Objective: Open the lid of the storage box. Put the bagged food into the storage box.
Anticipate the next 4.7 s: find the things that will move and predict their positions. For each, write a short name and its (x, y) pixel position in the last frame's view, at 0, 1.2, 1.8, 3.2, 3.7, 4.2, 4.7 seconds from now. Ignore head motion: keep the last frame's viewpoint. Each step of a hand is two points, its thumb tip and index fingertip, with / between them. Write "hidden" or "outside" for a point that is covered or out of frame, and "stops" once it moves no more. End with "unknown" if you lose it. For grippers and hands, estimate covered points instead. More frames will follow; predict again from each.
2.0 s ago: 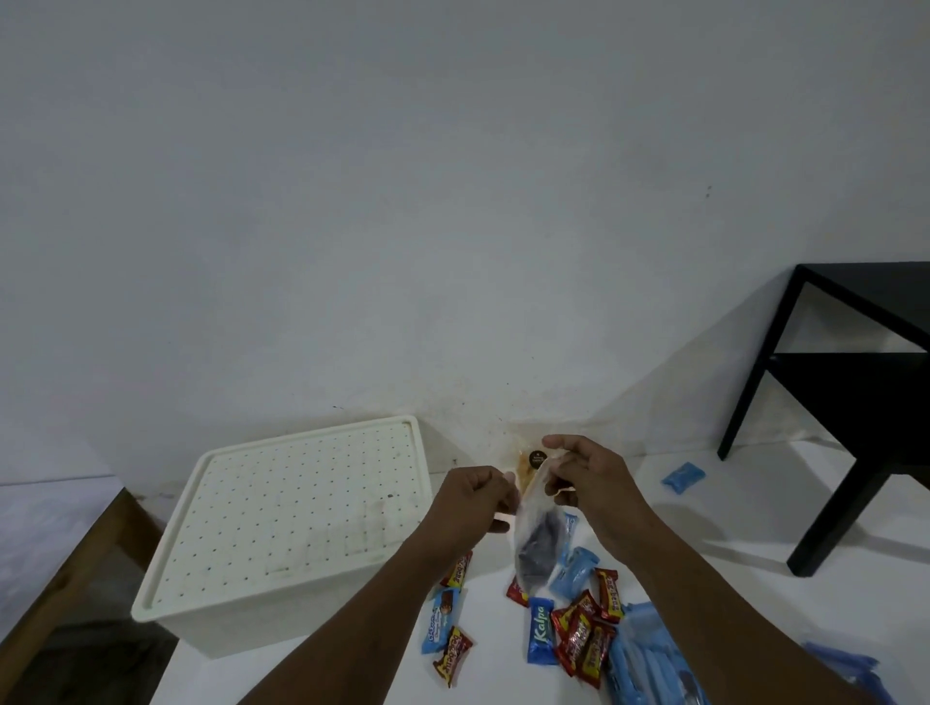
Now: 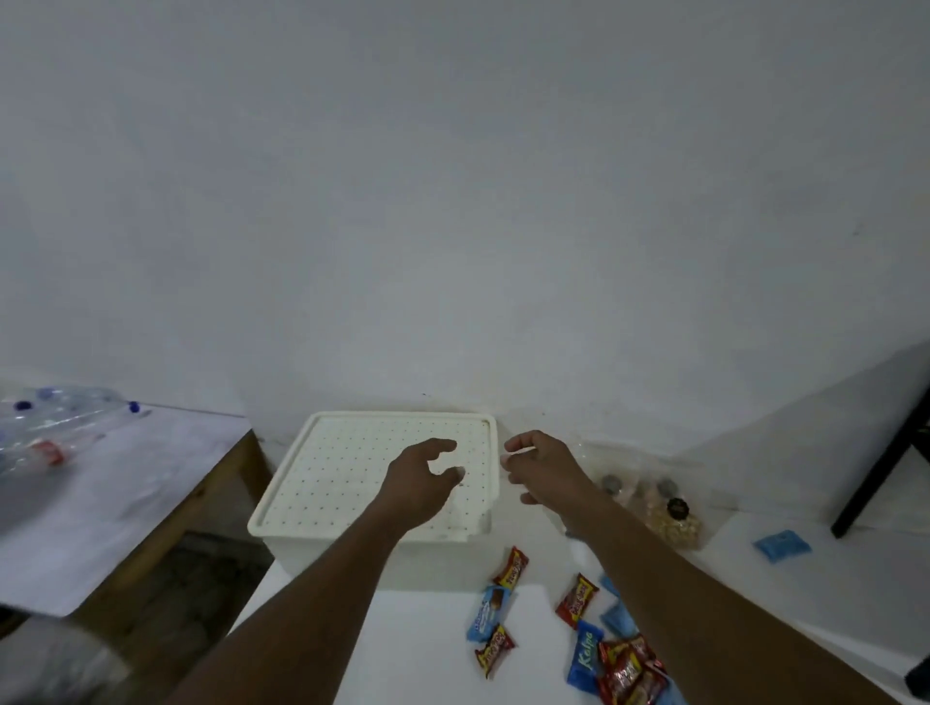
white perforated box lid: (375, 472) (372, 461) (326, 476) outside outside hidden hidden
left hand: (464, 466)/(455, 442) (317, 488)/(302, 459) (259, 504)/(236, 463) (375, 667)/(370, 633) (582, 553)/(584, 536) (601, 529)/(601, 511) (599, 519)/(611, 507)
right hand: (505, 457)/(506, 451) (446, 481)/(463, 467) (435, 511)/(450, 485) (508, 666)/(531, 642) (672, 575)/(676, 561) (695, 532)/(688, 511) (685, 536)/(682, 517)

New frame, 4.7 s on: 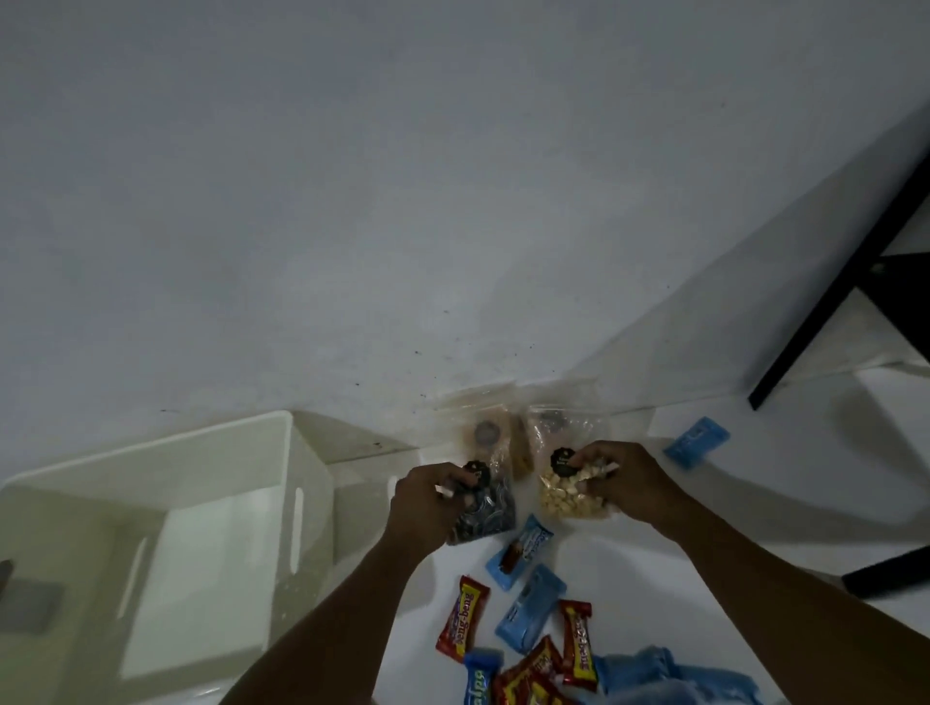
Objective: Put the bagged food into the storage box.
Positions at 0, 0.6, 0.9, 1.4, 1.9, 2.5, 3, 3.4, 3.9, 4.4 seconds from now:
clear bag of dark snacks: (481, 497) (127, 532) (133, 545) (206, 510) stops
clear bag of pale nuts: (568, 480) (249, 482) (220, 506) (264, 499) (277, 495) stops
clear bag of orange crackers: (491, 438) (491, 438) (491, 438) (491, 438) (491, 438) (492, 446) (477, 458) (309, 454) (112, 582) (199, 557)
clear bag of pink sweets: (549, 427) (549, 427) (549, 427) (549, 427) (549, 427) (553, 432) (550, 439) (405, 401) (203, 529) (257, 534)
left hand: (467, 504)/(476, 491) (100, 542)/(79, 527) (108, 549)/(103, 534) (181, 527)/(197, 495) (237, 493)/(245, 472) (484, 477)/(480, 448) (470, 465)/(472, 443) (291, 460)/(284, 436) (89, 591)/(88, 567) (176, 564)/(182, 540)
right hand: (578, 494)/(571, 470) (244, 505)/(224, 477) (221, 507)/(198, 493) (259, 498)/(265, 480) (304, 486)/(294, 479) (567, 455)/(561, 433) (554, 450)/(552, 436) (404, 418)/(394, 400) (198, 529)/(181, 529) (251, 534)/(238, 527)

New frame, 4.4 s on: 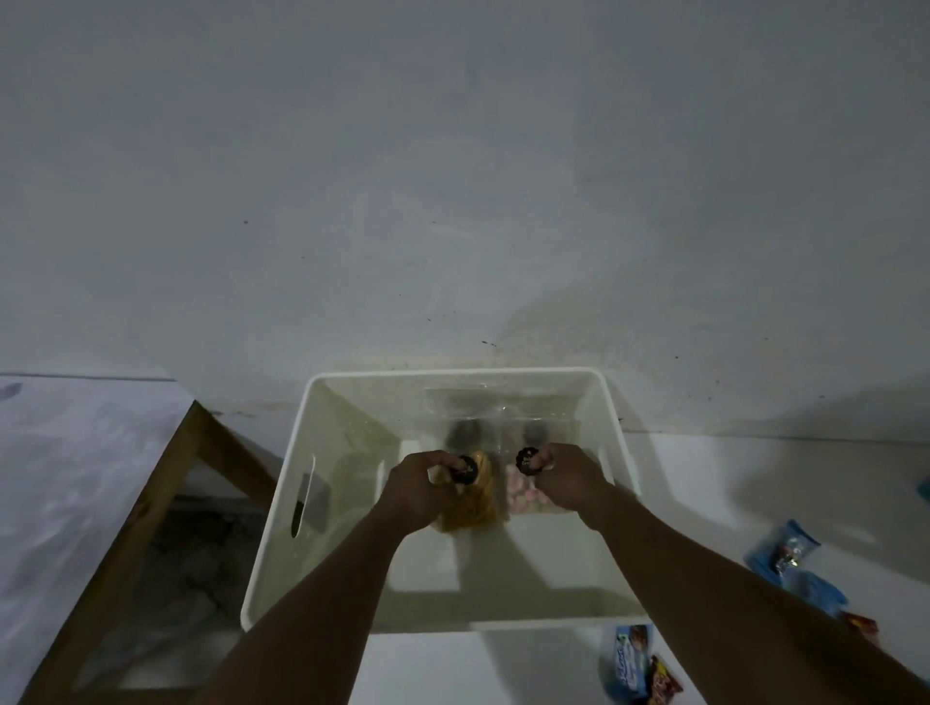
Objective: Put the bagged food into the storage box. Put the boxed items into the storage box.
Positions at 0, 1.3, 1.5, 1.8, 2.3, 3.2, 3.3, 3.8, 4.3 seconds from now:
clear tub of light blue packets: hidden outside outside outside outside (522, 428) (432, 432) (389, 481) (382, 498)
clear tub of dark blue packets: hidden outside outside outside outside (561, 545) (450, 533) (387, 547) (389, 552)
left hand: (458, 493)/(464, 472) outside outside outside outside (526, 524)/(494, 401) (413, 511)/(391, 401) (370, 532)/(348, 459) (436, 513)/(412, 447)
right hand: (542, 480)/(529, 470) outside outside outside outside (592, 468)/(600, 421) (467, 466)/(479, 422) (394, 509)/(402, 481) (479, 513)/(470, 500)

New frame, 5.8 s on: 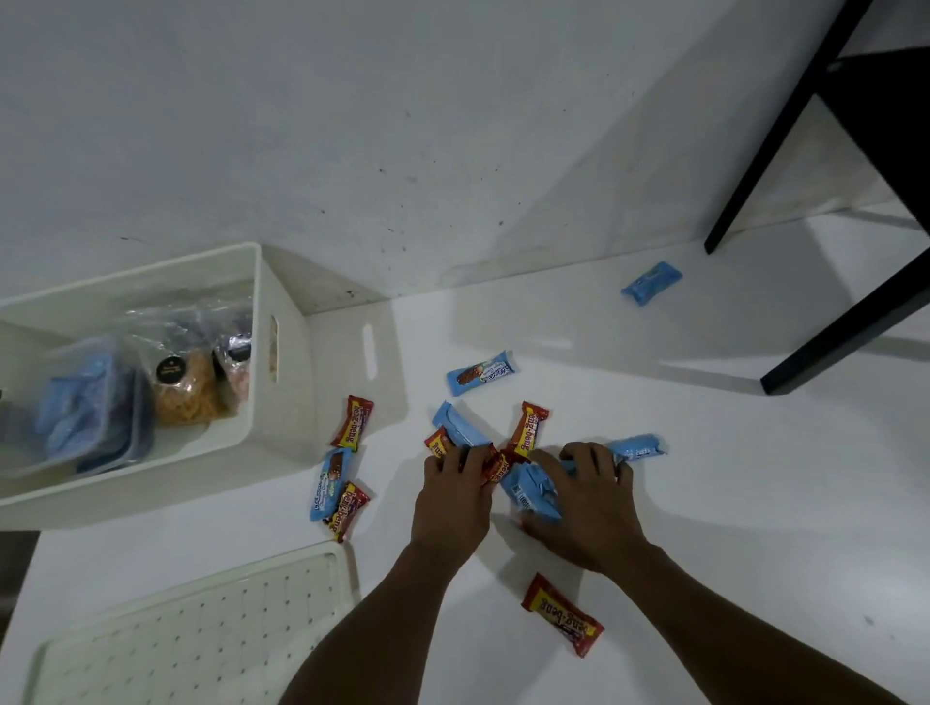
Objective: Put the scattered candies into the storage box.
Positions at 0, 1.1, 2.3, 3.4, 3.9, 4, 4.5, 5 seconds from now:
handful of red wrapped candies: (472, 459) (104, 370) (161, 442) stops
handful of blue wrapped candies: (535, 488) (182, 349) (220, 409) stops
bunch of two red candies and one blue: (336, 480) (336, 480) (342, 466) (462, 354) (518, 334) (511, 347) (415, 379) (152, 348)
red and yellow wrapped candy: (562, 613) hidden (528, 607) hidden hidden hidden hidden hidden
light blue candy with chocolate picture: (480, 374) (480, 374) (480, 374) (546, 354) (609, 314) (593, 334) (514, 420) (152, 304)
light blue wrapped candy: (651, 282) (651, 282) (651, 282) (651, 282) (659, 290) (639, 317) hidden hidden
left hand: (493, 480)/(485, 444) (104, 379)/(104, 363) (379, 537)/(358, 475) (488, 378)/(472, 335) (523, 357)/(532, 331) (523, 356)/(524, 342) (422, 400)/(436, 375) (126, 348)/(137, 329)
right hand: (524, 510)/(542, 461) (102, 342)/(115, 332) (504, 612)/(551, 566) (546, 362)/(558, 352) (607, 325)/(623, 314) (592, 337)/(605, 333) (529, 438)/(517, 414) (146, 336)/(154, 313)

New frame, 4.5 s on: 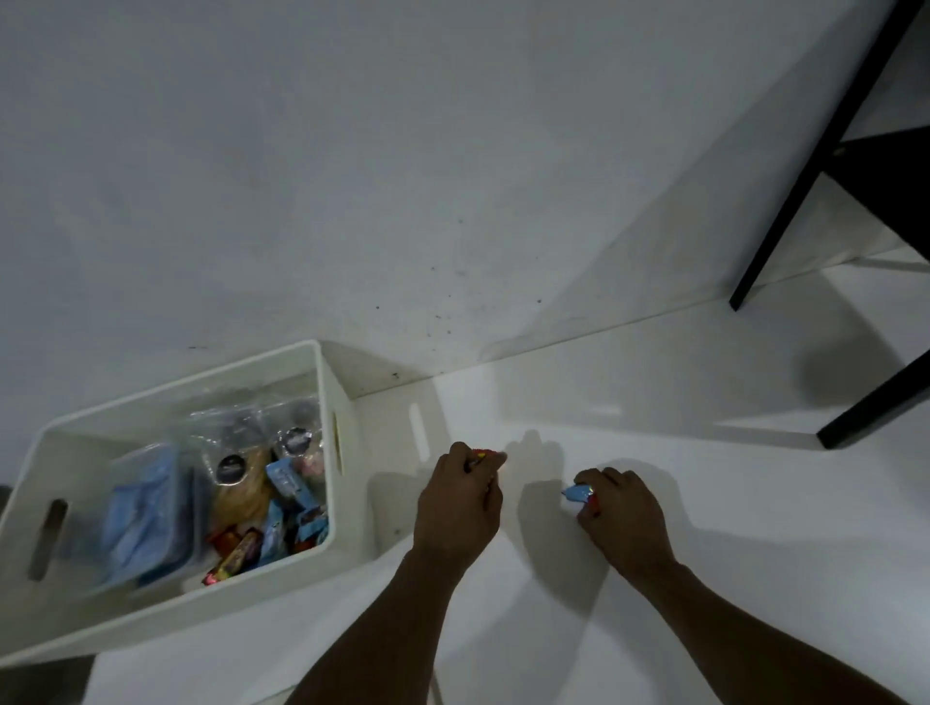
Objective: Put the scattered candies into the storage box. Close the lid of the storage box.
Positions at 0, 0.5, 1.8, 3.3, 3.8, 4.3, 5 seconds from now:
white perforated box lid: (420, 638) (420, 638) (420, 638) outside (91, 585) (95, 543) (133, 498)
bunch of two red candies and one blue: (477, 459) (211, 456) hidden hidden hidden hidden hidden
light blue candy with chocolate picture: (578, 494) (230, 421) hidden hidden hidden hidden hidden
left hand: (491, 484)/(501, 456) (211, 458)/(219, 437) outside outside outside outside (27, 554)/(19, 528)
right hand: (597, 513)/(581, 488) (237, 447)/(244, 424) outside (330, 699)/(352, 648) (277, 518)/(296, 490) (284, 506)/(299, 477) (304, 476)/(321, 441)

